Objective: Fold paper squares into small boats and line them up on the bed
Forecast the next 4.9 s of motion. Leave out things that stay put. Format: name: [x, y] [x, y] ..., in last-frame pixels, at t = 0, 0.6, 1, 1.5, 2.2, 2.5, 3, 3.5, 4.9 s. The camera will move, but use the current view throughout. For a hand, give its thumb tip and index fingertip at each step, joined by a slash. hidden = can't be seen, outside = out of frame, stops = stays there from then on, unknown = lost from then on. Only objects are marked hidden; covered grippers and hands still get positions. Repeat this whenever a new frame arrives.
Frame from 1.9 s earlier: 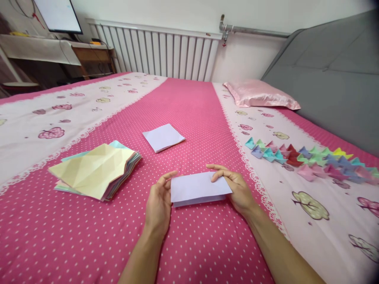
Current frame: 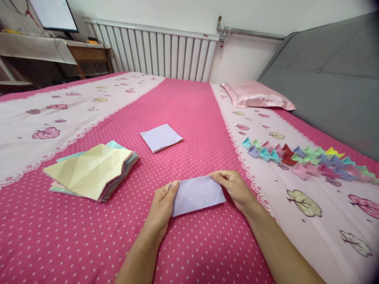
lavender origami paper being folded: [198, 195] [196, 190] [197, 173] [189, 194] [193, 182] [193, 182] [197, 190] [198, 191] [201, 204]
left hand: [181, 181]/[187, 194] [177, 180]/[186, 186] [176, 178]/[182, 174] [179, 180]/[186, 175] [181, 183]/[194, 181] [193, 192]/[202, 184] [198, 198]/[206, 194] [193, 188]/[200, 190] [191, 189]/[199, 196]
right hand: [211, 174]/[206, 177] [214, 176]/[207, 175] [206, 180]/[204, 180] [200, 196]/[190, 198] [198, 190]/[194, 185] [194, 191]/[192, 187] [197, 191]/[197, 183] [202, 183]/[206, 185] [201, 185]/[203, 192]

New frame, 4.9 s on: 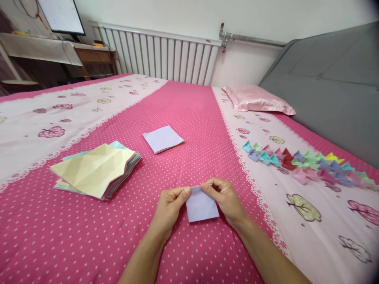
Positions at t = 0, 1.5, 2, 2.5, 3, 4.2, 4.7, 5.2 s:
lavender origami paper being folded: [201, 204] [193, 177] [193, 176] [183, 184] [183, 184] [192, 195] [201, 215] [204, 200]
left hand: [193, 189]/[200, 197] [195, 189]/[198, 187] [200, 207]/[199, 178] [179, 181]/[182, 173] [179, 182]/[183, 174] [188, 190]/[193, 183] [203, 215]/[206, 202] [197, 199]/[203, 186]
right hand: [202, 186]/[204, 193] [203, 185]/[204, 169] [213, 182]/[207, 183] [206, 188]/[199, 188] [202, 191]/[197, 189] [207, 188]/[204, 177] [206, 195]/[195, 184] [209, 183]/[205, 176]

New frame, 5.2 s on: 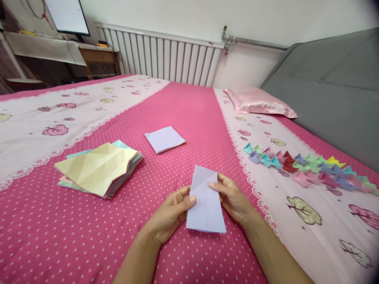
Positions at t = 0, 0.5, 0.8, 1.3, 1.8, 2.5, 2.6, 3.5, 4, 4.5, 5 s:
lavender origami paper being folded: [205, 200] [207, 220] [207, 222] [211, 225] [210, 221] [210, 208] [205, 198] [192, 176] [199, 182] [202, 187] [199, 194]
left hand: [199, 199]/[204, 187] [196, 194]/[205, 195] [200, 198]/[208, 203] [206, 206]/[210, 208] [208, 207]/[209, 204] [203, 199]/[205, 194] [199, 192]/[200, 183] [188, 185]/[188, 185] [188, 188]/[192, 185] [187, 196]/[197, 186] [195, 191]/[190, 178]
right hand: [211, 184]/[207, 176] [205, 197]/[199, 184] [202, 195]/[198, 188] [211, 180]/[200, 181] [204, 189]/[205, 190] [208, 183]/[206, 177] [205, 188]/[203, 181] [207, 184]/[202, 177] [208, 181]/[206, 173] [204, 190]/[198, 179] [200, 193]/[195, 183]

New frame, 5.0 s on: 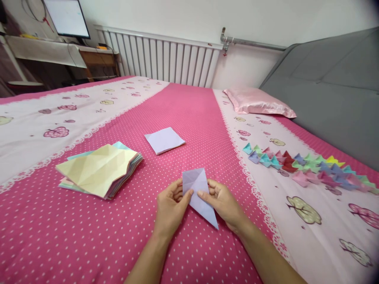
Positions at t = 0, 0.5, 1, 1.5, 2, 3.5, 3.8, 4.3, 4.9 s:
lavender origami paper being folded: [198, 194] [205, 198] [205, 195] [205, 208] [206, 204] [192, 193] [196, 191] [206, 199] [202, 197]
left hand: [195, 191]/[190, 179] [195, 193]/[198, 179] [199, 196]/[203, 184] [202, 198]/[202, 187] [199, 191]/[197, 192] [185, 183]/[186, 182] [186, 182]/[188, 183] [199, 190]/[200, 186] [200, 201]/[204, 180]
right hand: [199, 193]/[195, 184] [201, 186]/[199, 182] [210, 179]/[201, 179] [206, 185]/[206, 186] [213, 177]/[205, 179] [199, 204]/[195, 180] [196, 204]/[194, 179] [198, 196]/[198, 180] [206, 191]/[197, 180]

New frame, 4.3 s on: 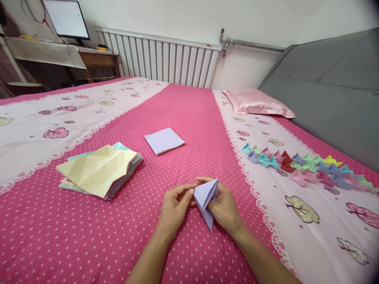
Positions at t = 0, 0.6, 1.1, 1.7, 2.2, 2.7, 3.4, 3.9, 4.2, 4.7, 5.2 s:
lavender origami paper being folded: [205, 199] [201, 197] [197, 196] [197, 196] [195, 201] [195, 197] [197, 197] [201, 199] [206, 208] [205, 198] [207, 195]
left hand: [198, 190]/[200, 186] [199, 201]/[203, 180] [190, 194]/[196, 186] [196, 193]/[196, 189] [195, 192]/[193, 185] [195, 192]/[192, 180] [197, 194]/[193, 179] [201, 197]/[198, 180] [205, 205]/[206, 186] [198, 190]/[200, 200] [193, 190]/[200, 182]
right hand: [198, 195]/[197, 180] [205, 191]/[197, 180] [206, 190]/[196, 183] [200, 192]/[201, 187] [199, 192]/[198, 189] [204, 186]/[198, 188] [206, 183]/[204, 189] [210, 181]/[205, 186] [201, 194]/[201, 197] [205, 185]/[204, 189] [207, 182]/[204, 186]

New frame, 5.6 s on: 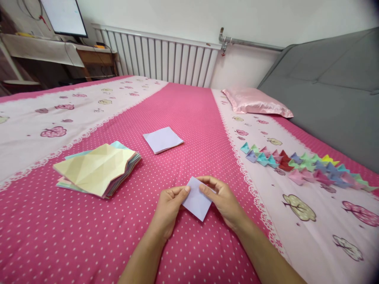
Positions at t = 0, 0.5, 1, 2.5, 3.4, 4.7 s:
lavender origami paper being folded: [198, 198] [193, 194] [193, 194] [197, 194] [201, 200] [198, 184]
left hand: [192, 187]/[199, 189] [187, 184]/[194, 186] [187, 185]/[193, 188] [193, 188]/[200, 190] [197, 190]/[202, 200] [189, 188]/[190, 186]
right hand: [200, 186]/[197, 181] [207, 208]/[197, 190] [201, 198]/[197, 191] [200, 188]/[208, 177] [206, 183]/[202, 173] [203, 185]/[202, 182]

